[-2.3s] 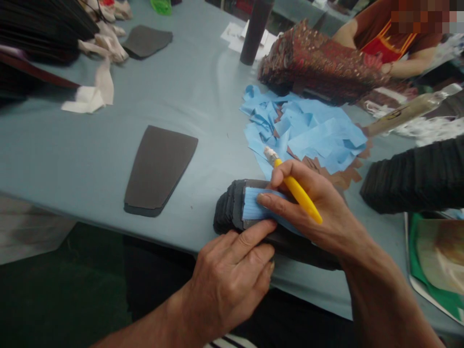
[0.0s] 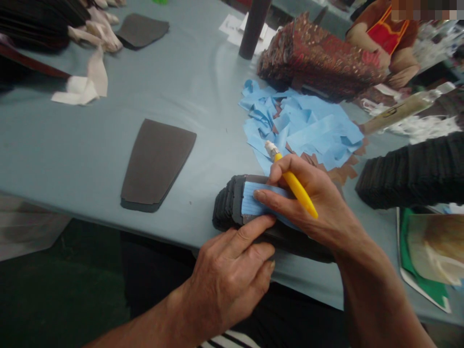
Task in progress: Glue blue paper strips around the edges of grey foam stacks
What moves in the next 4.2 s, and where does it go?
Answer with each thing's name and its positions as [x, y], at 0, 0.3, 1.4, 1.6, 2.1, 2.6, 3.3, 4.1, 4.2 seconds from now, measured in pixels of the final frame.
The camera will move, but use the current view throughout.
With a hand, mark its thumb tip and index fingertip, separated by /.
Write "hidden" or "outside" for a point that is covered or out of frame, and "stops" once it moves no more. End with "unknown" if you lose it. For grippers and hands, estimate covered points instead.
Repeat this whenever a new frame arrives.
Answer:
left hand: [267, 256]/[274, 255] [267, 257]/[274, 254] [257, 249]/[265, 236] [243, 238]/[250, 214] [251, 239]/[253, 212] [255, 237]/[257, 210] [268, 250]/[280, 248] [280, 256]/[285, 251] [280, 256]/[285, 253]

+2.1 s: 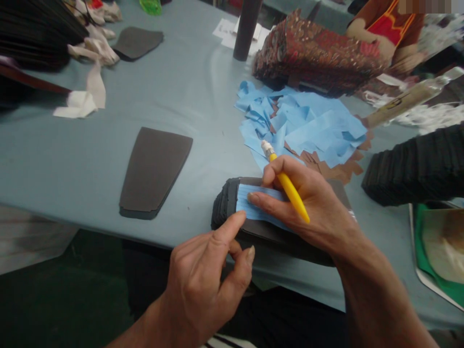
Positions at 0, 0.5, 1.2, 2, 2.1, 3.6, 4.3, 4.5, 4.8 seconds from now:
left hand: [245, 245]/[246, 217] [250, 243]/[250, 215] [263, 256]/[276, 254] [277, 262]/[283, 257] [276, 263]/[282, 259] [279, 260]/[283, 256] stops

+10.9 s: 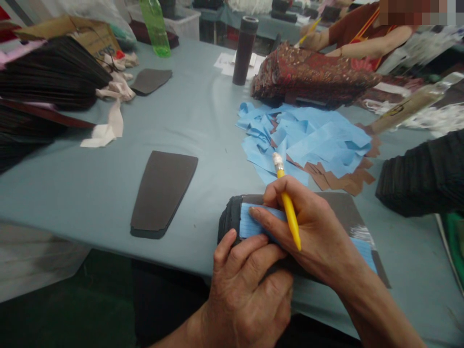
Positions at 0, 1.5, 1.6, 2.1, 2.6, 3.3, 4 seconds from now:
yellow-handled glue brush: [287, 201] [283, 191] [284, 189] [289, 187] [312, 186] [310, 188] [387, 194]
blue paper strip: [286, 228] [292, 232] [292, 232] [298, 236] [294, 230] [307, 236] [308, 233]
left hand: [284, 277]/[294, 276] [285, 280]/[292, 278] [286, 281]/[293, 281] [282, 283]/[293, 286] [283, 283]/[296, 291] [274, 267]/[266, 223] [265, 267]/[263, 222]
right hand: [256, 208]/[269, 210] [252, 208]/[262, 194] [251, 207]/[263, 192] [251, 206]/[263, 184] [269, 192]/[279, 176] [276, 192]/[280, 177] [338, 180]/[330, 179]

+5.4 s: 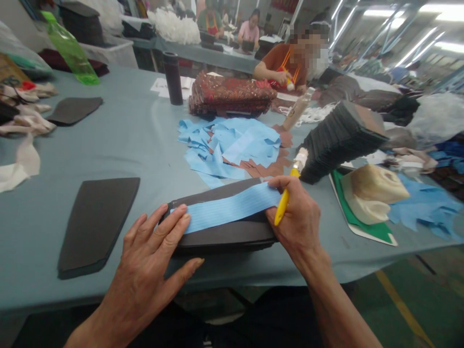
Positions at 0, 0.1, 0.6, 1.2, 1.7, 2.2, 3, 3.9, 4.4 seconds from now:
yellow-handled glue brush: [290, 188] [294, 188] [293, 193] [290, 189] [283, 189] [284, 191] [302, 186] [265, 177] [268, 180]
right hand: [272, 203]/[269, 186] [271, 198]/[273, 186] [278, 191]/[277, 190] [267, 190]/[275, 194] [268, 196]/[268, 195] [267, 198]/[267, 196] [278, 185]/[284, 185] [246, 177]/[251, 178] [251, 177]/[254, 180]

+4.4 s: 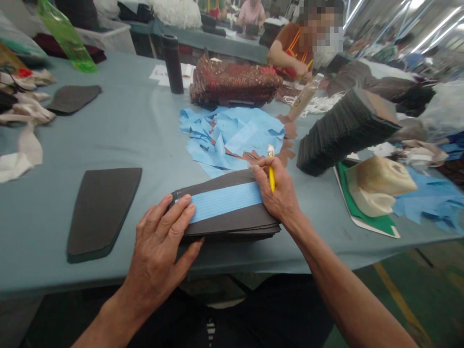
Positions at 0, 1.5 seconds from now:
yellow-handled glue brush: [271, 170] [293, 186]
left hand: [195, 233]/[196, 205] [163, 224]/[166, 191]
right hand: [254, 167]/[257, 171] [301, 177]/[291, 181]

